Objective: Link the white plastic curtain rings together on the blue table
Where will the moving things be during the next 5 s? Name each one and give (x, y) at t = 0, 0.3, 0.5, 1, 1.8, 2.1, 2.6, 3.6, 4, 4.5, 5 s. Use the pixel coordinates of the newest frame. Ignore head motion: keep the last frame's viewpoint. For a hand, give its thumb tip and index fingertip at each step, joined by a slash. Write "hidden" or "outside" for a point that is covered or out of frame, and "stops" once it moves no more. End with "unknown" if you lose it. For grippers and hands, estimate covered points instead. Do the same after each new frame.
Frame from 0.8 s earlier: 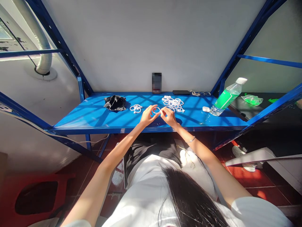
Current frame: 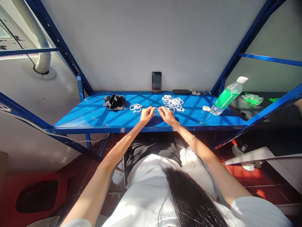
left hand: (156, 108)/(153, 114) (157, 109)/(154, 113) (160, 113)/(158, 107) (160, 114)/(158, 108) (161, 115)/(159, 109) (161, 116)/(159, 110) (158, 112)/(157, 102) (160, 113)/(158, 106) (161, 114)/(158, 112) stops

